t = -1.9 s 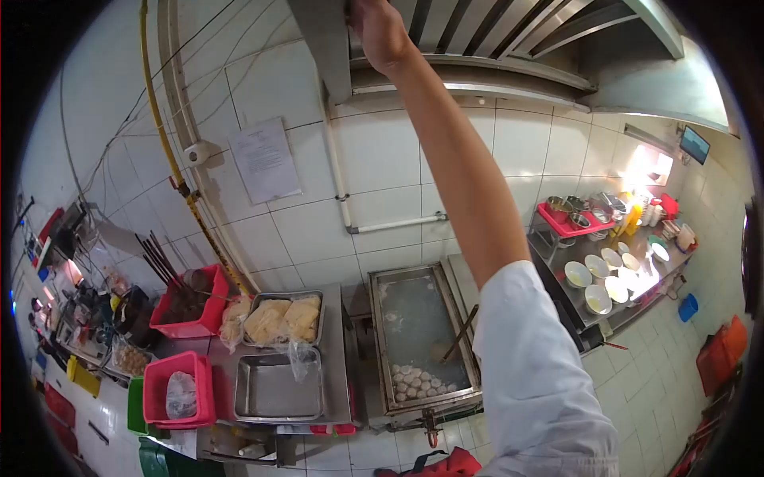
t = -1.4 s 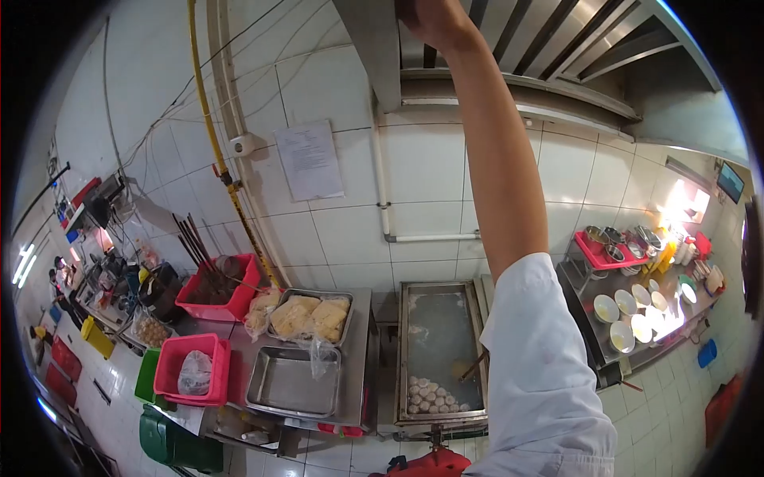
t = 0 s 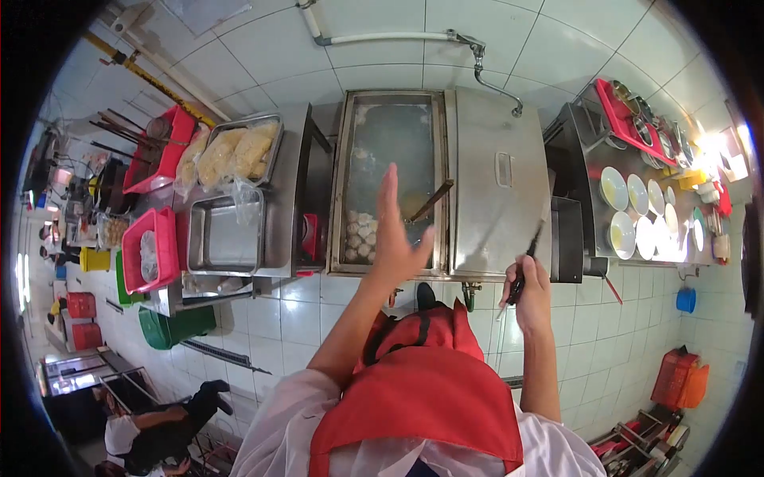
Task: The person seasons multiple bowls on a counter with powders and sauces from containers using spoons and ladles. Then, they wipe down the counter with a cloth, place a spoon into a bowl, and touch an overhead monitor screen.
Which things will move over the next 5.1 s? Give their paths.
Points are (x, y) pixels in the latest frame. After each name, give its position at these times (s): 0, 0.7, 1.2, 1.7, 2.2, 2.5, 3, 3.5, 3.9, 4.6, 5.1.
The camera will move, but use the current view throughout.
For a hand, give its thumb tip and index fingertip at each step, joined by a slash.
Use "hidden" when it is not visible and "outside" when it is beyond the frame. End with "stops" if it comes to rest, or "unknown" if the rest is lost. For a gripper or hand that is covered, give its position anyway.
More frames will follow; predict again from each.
black-handled knife: (526, 262) (411, 230) (401, 226) (413, 216) (418, 222) (406, 230) (401, 226) (404, 233) (410, 229) (492, 426) outside
wooden-handled noodle strainer: (418, 212) (400, 222) (390, 214) (389, 212) (395, 215) (389, 213) (390, 214) (388, 217) (391, 217) hidden hidden
left hand: (436, 231)/(418, 192) (400, 271)/(410, 261) (394, 271)/(400, 263) (386, 268)/(390, 259) (392, 276)/(401, 259) (395, 278)/(398, 266) (395, 276)/(400, 268) (386, 273)/(394, 264) (386, 267)/(396, 258) (505, 360)/(511, 351) (430, 472)/(437, 469)
right hand: (522, 261)/(509, 260) (420, 245)/(423, 243) (411, 233)/(407, 223) (412, 239)/(412, 229) (415, 235)/(415, 228) (413, 231)/(414, 230) (412, 234)/(408, 225) (412, 244)/(408, 237) (415, 241)/(418, 235) (469, 435)/(475, 429) outside

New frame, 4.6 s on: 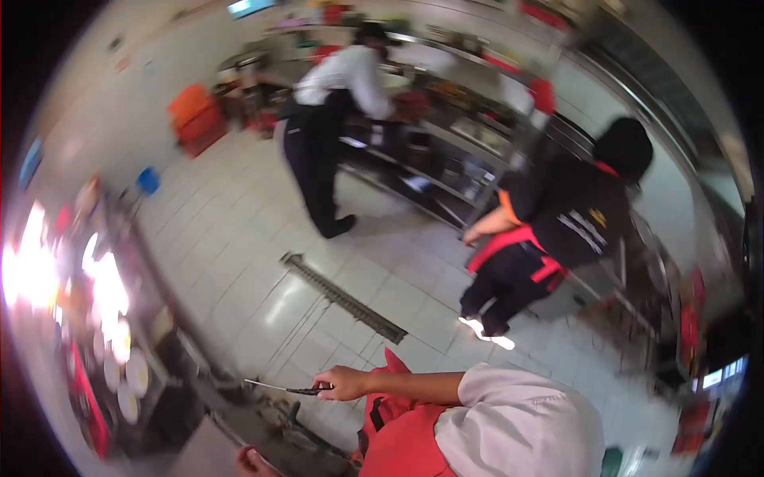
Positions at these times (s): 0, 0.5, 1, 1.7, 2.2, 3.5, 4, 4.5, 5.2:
black-handled knife: (298, 390) (403, 249) (453, 254) (439, 242) (422, 280) (403, 425) (419, 466) outside outside
left hand: (256, 458)/(251, 455) (408, 309)/(400, 304) (399, 248)/(397, 248) (388, 213)/(382, 221) (393, 213)/(389, 219) (426, 411)/(414, 412) outside/(438, 476) outside outside
right hand: (322, 400)/(317, 391) (418, 260)/(413, 264) (449, 250)/(450, 259) (434, 238)/(433, 246) (415, 276)/(408, 284) (386, 418)/(388, 406) (411, 461)/(404, 451) outside outside

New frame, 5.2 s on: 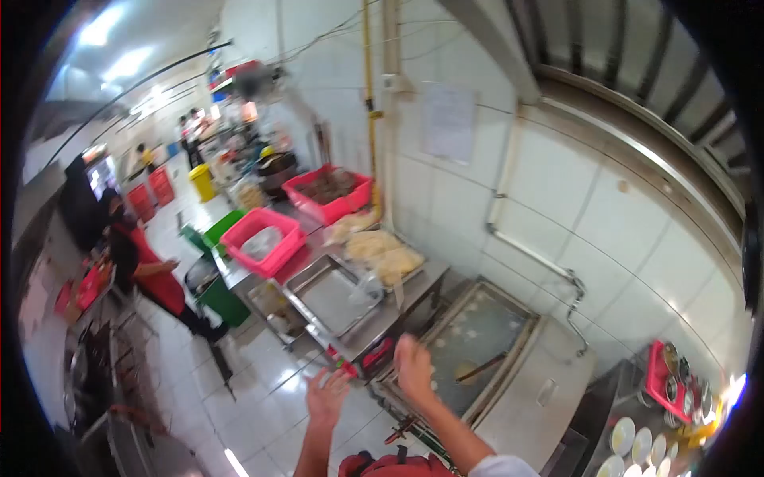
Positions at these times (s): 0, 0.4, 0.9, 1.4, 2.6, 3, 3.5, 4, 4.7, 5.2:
black-handled knife: (400, 320) (476, 211) (514, 404) hidden (451, 406) (452, 402) (448, 405) (447, 403) (458, 399) (451, 405)
wooden-handled noodle strainer: (473, 372) (473, 372) (473, 372) (474, 379) (450, 391) (448, 386) (449, 387) (450, 387) (453, 388) (457, 393)
left hand: (305, 376)/(327, 369) (323, 386)/(339, 385) (453, 398)/(451, 374) (470, 393)/(472, 387) (432, 427)/(443, 424) (436, 426)/(446, 421) (431, 420)/(441, 417) (436, 424)/(444, 419) (435, 424)/(444, 421) (435, 418)/(445, 416)
right hand: (403, 340)/(400, 358) (472, 221)/(456, 245) (496, 408)/(495, 409) (507, 443)/(509, 438) (457, 414)/(462, 402) (448, 413)/(452, 402) (445, 419)/(450, 411) (445, 414)/(448, 405) (463, 412)/(466, 398) (451, 416)/(452, 409)

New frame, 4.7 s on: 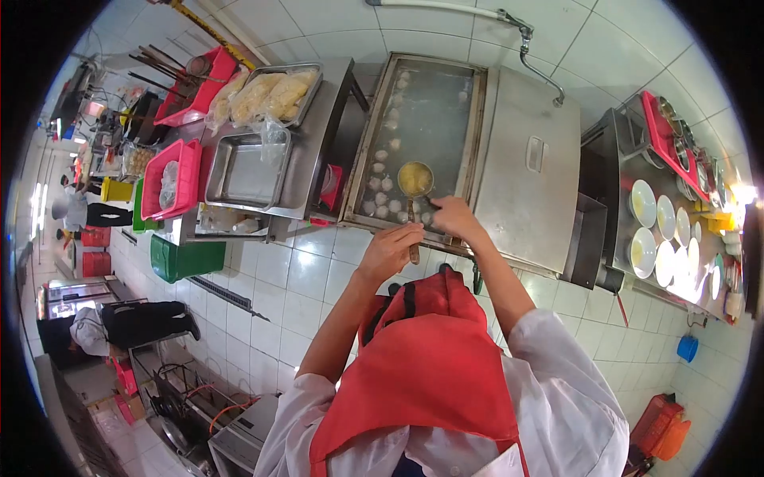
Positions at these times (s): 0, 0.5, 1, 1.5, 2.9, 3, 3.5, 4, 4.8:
black-handled knife: (430, 199) (426, 209) (481, 232) (575, 280) hidden hidden hidden hidden hidden
wooden-handled noodle strainer: (414, 190) (423, 193) (441, 179) (511, 207) hidden hidden hidden hidden hidden
metal bowl of white powder: hidden hidden hidden hidden (702, 178) (702, 178) (702, 178) (708, 183) (674, 229)
small metal spoon: hidden hidden hidden hidden (704, 181) (704, 181) (704, 181) (712, 185) (685, 233)
left hand: (413, 247)/(420, 239) (410, 238)/(418, 232) (421, 182)/(422, 176) (469, 214)/(456, 194) (704, 158)/(698, 158) (707, 178)/(702, 178) (673, 253)/(671, 255) (692, 240)/(690, 240) (677, 218)/(670, 218)
right hand: (442, 213)/(439, 194) (432, 224)/(431, 214) (487, 248)/(486, 227) (570, 291)/(580, 271) (675, 313)/(675, 310) (683, 302)/(683, 299) (709, 191)/(704, 194) (715, 194)/(710, 197) (692, 226)/(691, 223)

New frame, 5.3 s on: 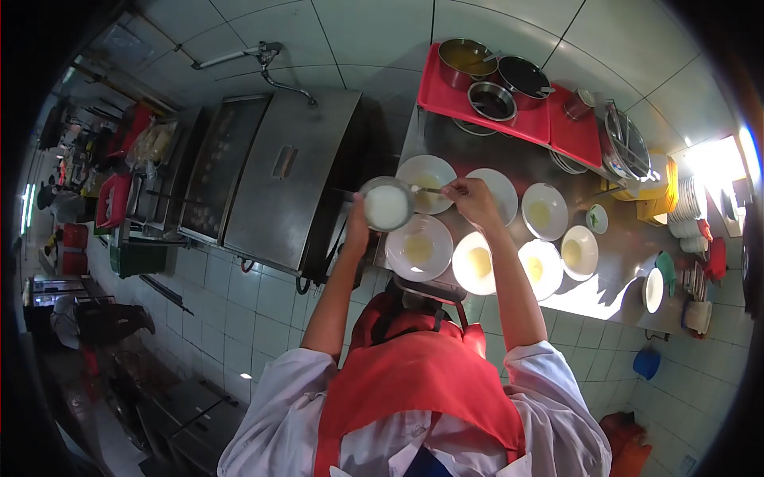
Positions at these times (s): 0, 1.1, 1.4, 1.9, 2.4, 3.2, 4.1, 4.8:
metal bowl of white powder: (386, 204) (413, 195) (444, 193) (465, 197) (478, 202) (527, 203) (539, 245) (515, 234)
small metal spoon: (430, 190) (436, 197) (482, 194) (481, 204) (495, 212) (546, 215) (543, 254) (555, 271)
left hand: (355, 193)/(378, 198) (383, 180)/(402, 185) (423, 174)/(437, 184) (446, 178)/(459, 189) (462, 182)/(472, 194) (518, 179)/(520, 189) (535, 222)/(538, 230) (510, 211)/(512, 218)
right hand: (447, 191)/(449, 190) (447, 190)/(452, 193) (496, 194)/(495, 199) (492, 203)/(494, 206) (507, 209)/(510, 212) (551, 216)/(549, 223) (553, 258)/(551, 260) (561, 272)/(560, 276)

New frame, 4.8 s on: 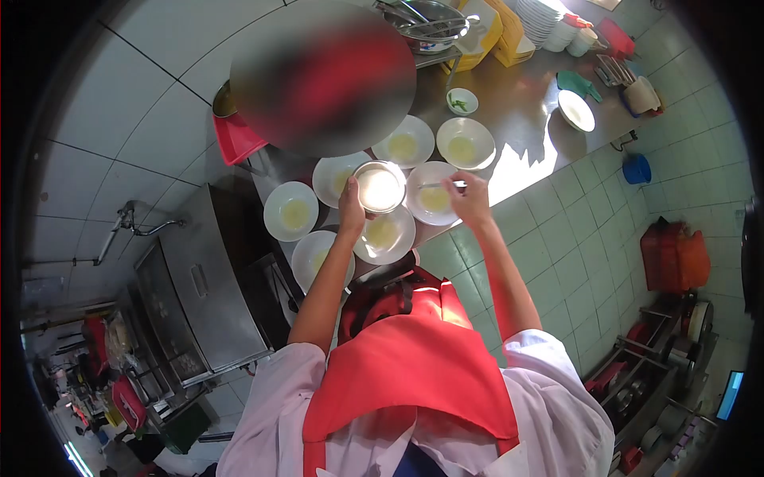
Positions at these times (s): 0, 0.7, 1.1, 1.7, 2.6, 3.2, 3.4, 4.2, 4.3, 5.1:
metal bowl of white powder: (378, 187) (342, 205) (326, 219) (314, 184) (358, 59) stops
small metal spoon: (438, 185) (391, 208) (352, 226) (332, 190) (364, 60) stops
metal seasoning shaker: (349, 31) (349, 31) (349, 31) (349, 31) (355, 17) (410, 115) (414, 117) (379, 119) (353, 128) (279, 179)
left hand: (351, 176)/(367, 177) (310, 202)/(327, 200) (292, 223)/(311, 218) (276, 183)/(299, 178) (367, 27)/(352, 15) (421, 122)/(410, 101) (417, 136)/(410, 113) (390, 137)/(378, 120) (364, 147)/(351, 127) (296, 194)/(278, 177)
right hand: (444, 181)/(449, 184) (399, 203)/(407, 203) (348, 225)/(356, 221) (342, 182)/(350, 178) (372, 60)/(388, 66) (429, 106)/(425, 110) (417, 127)/(423, 110) (385, 86)/(401, 58) (361, 87)/(379, 51) (239, 171)/(239, 121)

